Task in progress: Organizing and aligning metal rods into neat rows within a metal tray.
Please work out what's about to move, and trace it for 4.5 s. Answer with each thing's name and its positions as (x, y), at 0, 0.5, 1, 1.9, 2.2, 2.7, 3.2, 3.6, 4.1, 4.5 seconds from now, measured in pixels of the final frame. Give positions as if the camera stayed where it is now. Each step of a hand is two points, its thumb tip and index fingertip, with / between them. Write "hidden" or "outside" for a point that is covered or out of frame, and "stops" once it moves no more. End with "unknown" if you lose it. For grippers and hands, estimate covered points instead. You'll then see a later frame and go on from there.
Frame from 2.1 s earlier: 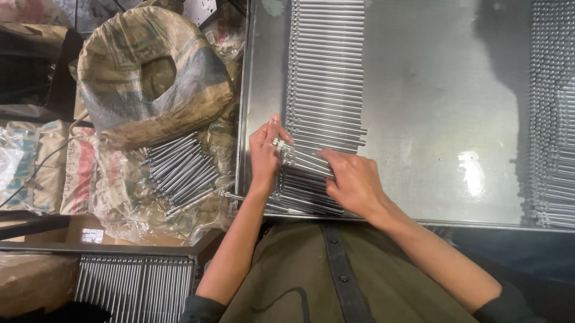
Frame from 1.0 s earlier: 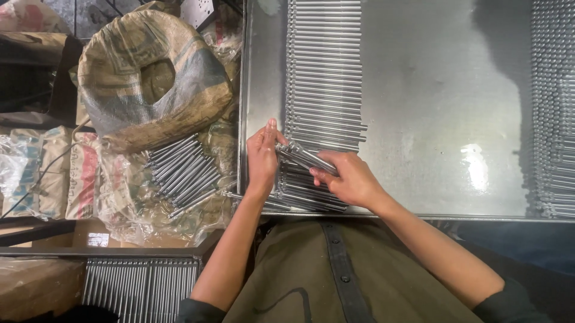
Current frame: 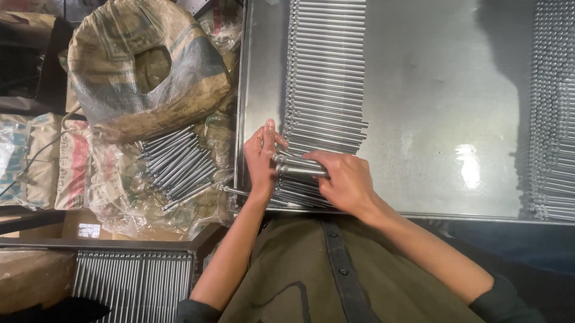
small metal ring gauge: hidden hidden hidden hidden hidden hidden hidden hidden (262, 126) (291, 130)
bundle of steel rods: (304, 167) (312, 146) (364, 115) (303, 161) (306, 159) (299, 161) (306, 157) (297, 161) hidden hidden
left hand: (268, 123)/(283, 146) (247, 114)/(267, 133) (240, 121)/(259, 136) (271, 122)/(285, 146) (243, 120)/(264, 137) (267, 126)/(284, 150) (241, 124)/(260, 140) (267, 129)/(282, 152) (277, 124)/(272, 101) (307, 128)/(292, 98)
right hand: (317, 175)/(307, 168) (338, 154)/(324, 143) (347, 118)/(343, 115) (309, 167)/(305, 162) (323, 168)/(314, 157) (306, 169)/(302, 163) (318, 161)/(318, 156) (301, 169)/(294, 165) (344, 132)/(382, 103) (342, 135)/(371, 106)

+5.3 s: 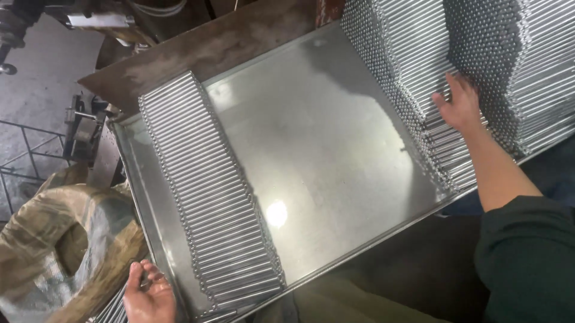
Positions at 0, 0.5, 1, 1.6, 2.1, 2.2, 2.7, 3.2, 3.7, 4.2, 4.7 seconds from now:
small metal ring gauge: (145, 283) (138, 291) (126, 303) outside (113, 302) (113, 303) (158, 290) hidden hidden hidden (169, 321)
bundle of steel rods: hidden hidden (401, 117) (400, 107) (304, 175) (305, 181) (238, 251) (193, 306) (218, 306) (208, 302) (228, 289)
left hand: (138, 266)/(134, 263) (128, 275)/(125, 278) (119, 286)/(115, 292) (99, 318)/(100, 322) (103, 295)/(104, 294) (102, 296)/(106, 296) (140, 274)/(165, 273) (156, 288)/(179, 299) (145, 296)/(175, 303) (125, 301)/(155, 305) (176, 304)/(163, 286)
right hand: (433, 92)/(448, 71) (427, 88)/(445, 71) (389, 147)/(388, 98) (402, 119)/(393, 102) (290, 161)/(299, 161) (296, 176)/(297, 173) (234, 274)/(246, 278) outside (238, 309)/(215, 299) (223, 309)/(216, 296) (240, 271)/(222, 278)

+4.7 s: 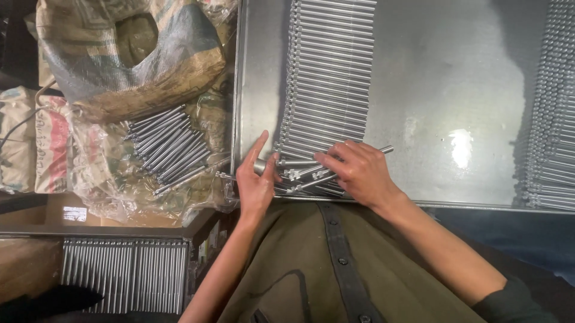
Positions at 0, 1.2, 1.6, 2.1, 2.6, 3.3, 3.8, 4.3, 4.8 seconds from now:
bundle of steel rods: (319, 170) (328, 93) (323, 95) (319, 98) (315, 95) (313, 95) (317, 92) (320, 95) (313, 92)
left hand: (275, 155)/(266, 131) (275, 37)/(296, 65) (290, 50)/(302, 78) (290, 43)/(298, 80) (287, 42)/(297, 80) (290, 42)/(300, 76) (295, 63)/(306, 80) (296, 44)/(306, 79) (284, 46)/(301, 72)
right hand: (337, 162)/(323, 157) (330, 115)/(335, 126) (331, 113)/(326, 114) (336, 113)/(326, 96) (344, 113)/(331, 91) (315, 106)/(311, 98) (324, 101)/(324, 99) (328, 104)/(331, 109) (323, 103)/(318, 83)

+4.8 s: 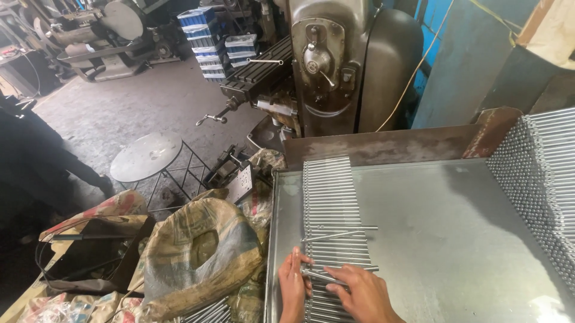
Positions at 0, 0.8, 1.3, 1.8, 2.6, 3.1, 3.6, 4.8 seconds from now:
small metal ring gauge: hidden hidden hidden (278, 276) (280, 286) (298, 273) (294, 278) (271, 278)
bundle of steel rods: (323, 276) (318, 282) (326, 288) hidden hidden hidden hidden hidden
bundle of steel rods: hidden hidden hidden hidden hidden hidden outside (472, 276)
left hand: (296, 248)/(311, 263) (288, 250)/(303, 269) (280, 254)/(293, 267) (273, 253)/(281, 268) (275, 265)/(281, 279) (298, 265)/(296, 259) (290, 267)/(294, 266) (268, 265)/(271, 262)
right hand: (332, 284)/(326, 269) (324, 319)/(330, 276) (354, 300)/(340, 282) (347, 257)/(334, 235) (393, 216)/(393, 198) outside outside (456, 263)/(463, 264)

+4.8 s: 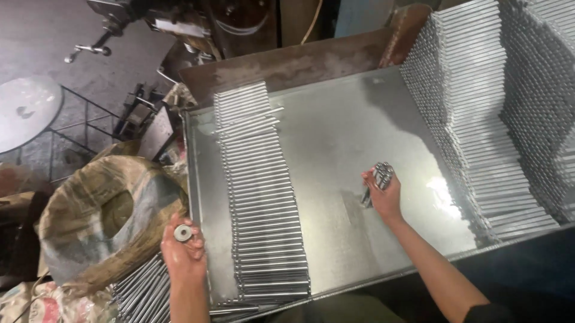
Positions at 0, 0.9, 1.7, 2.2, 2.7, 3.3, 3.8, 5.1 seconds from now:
bundle of steel rods: (378, 182) (236, 211) (242, 185) (243, 177) (244, 200) (240, 208) (238, 214) (229, 219)
left hand: (177, 221)/(179, 218) (207, 193)/(224, 208) (193, 172)/(213, 181) (181, 171)/(203, 175) (190, 186)/(214, 196) (213, 190)/(218, 211) (208, 195)/(224, 209) (192, 199)/(212, 213)
right hand: (366, 173)/(372, 173) (241, 228)/(254, 232) (266, 194)/(248, 176) (273, 184)/(249, 167) (266, 210)/(250, 193) (243, 222)/(245, 219) (244, 226)/(243, 226) (236, 225)/(230, 218)

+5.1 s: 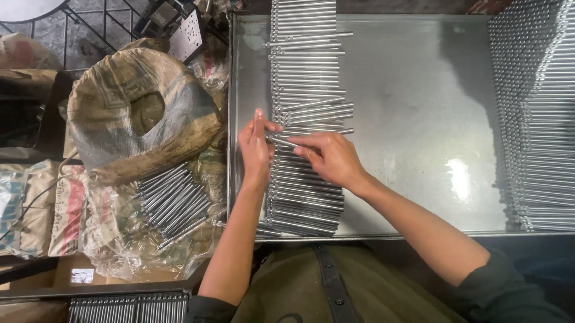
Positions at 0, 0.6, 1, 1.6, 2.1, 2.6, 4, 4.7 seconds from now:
small metal ring gauge: hidden (240, 126) (281, 114) (284, 122) (269, 130) (252, 137) (266, 124) (271, 127)
bundle of steel rods: (289, 141) (316, 118) hidden hidden hidden hidden hidden hidden
bundle of steel rods: hidden hidden hidden (538, 112) (488, 109) (434, 87) (299, 128) (305, 131)
left hand: (256, 110)/(274, 130) (224, 102)/(244, 119) (270, 98)/(288, 105) (280, 108)/(296, 118) (270, 115)/(279, 126) (245, 121)/(262, 134) (261, 103)/(275, 122) (267, 110)/(279, 126)
right hand: (297, 149)/(290, 141) (315, 126)/(301, 111) (345, 80)/(339, 62) (550, 104)/(574, 99) (475, 109)/(478, 96) (432, 78)/(428, 78) (303, 142)/(302, 145) (320, 143)/(313, 139)

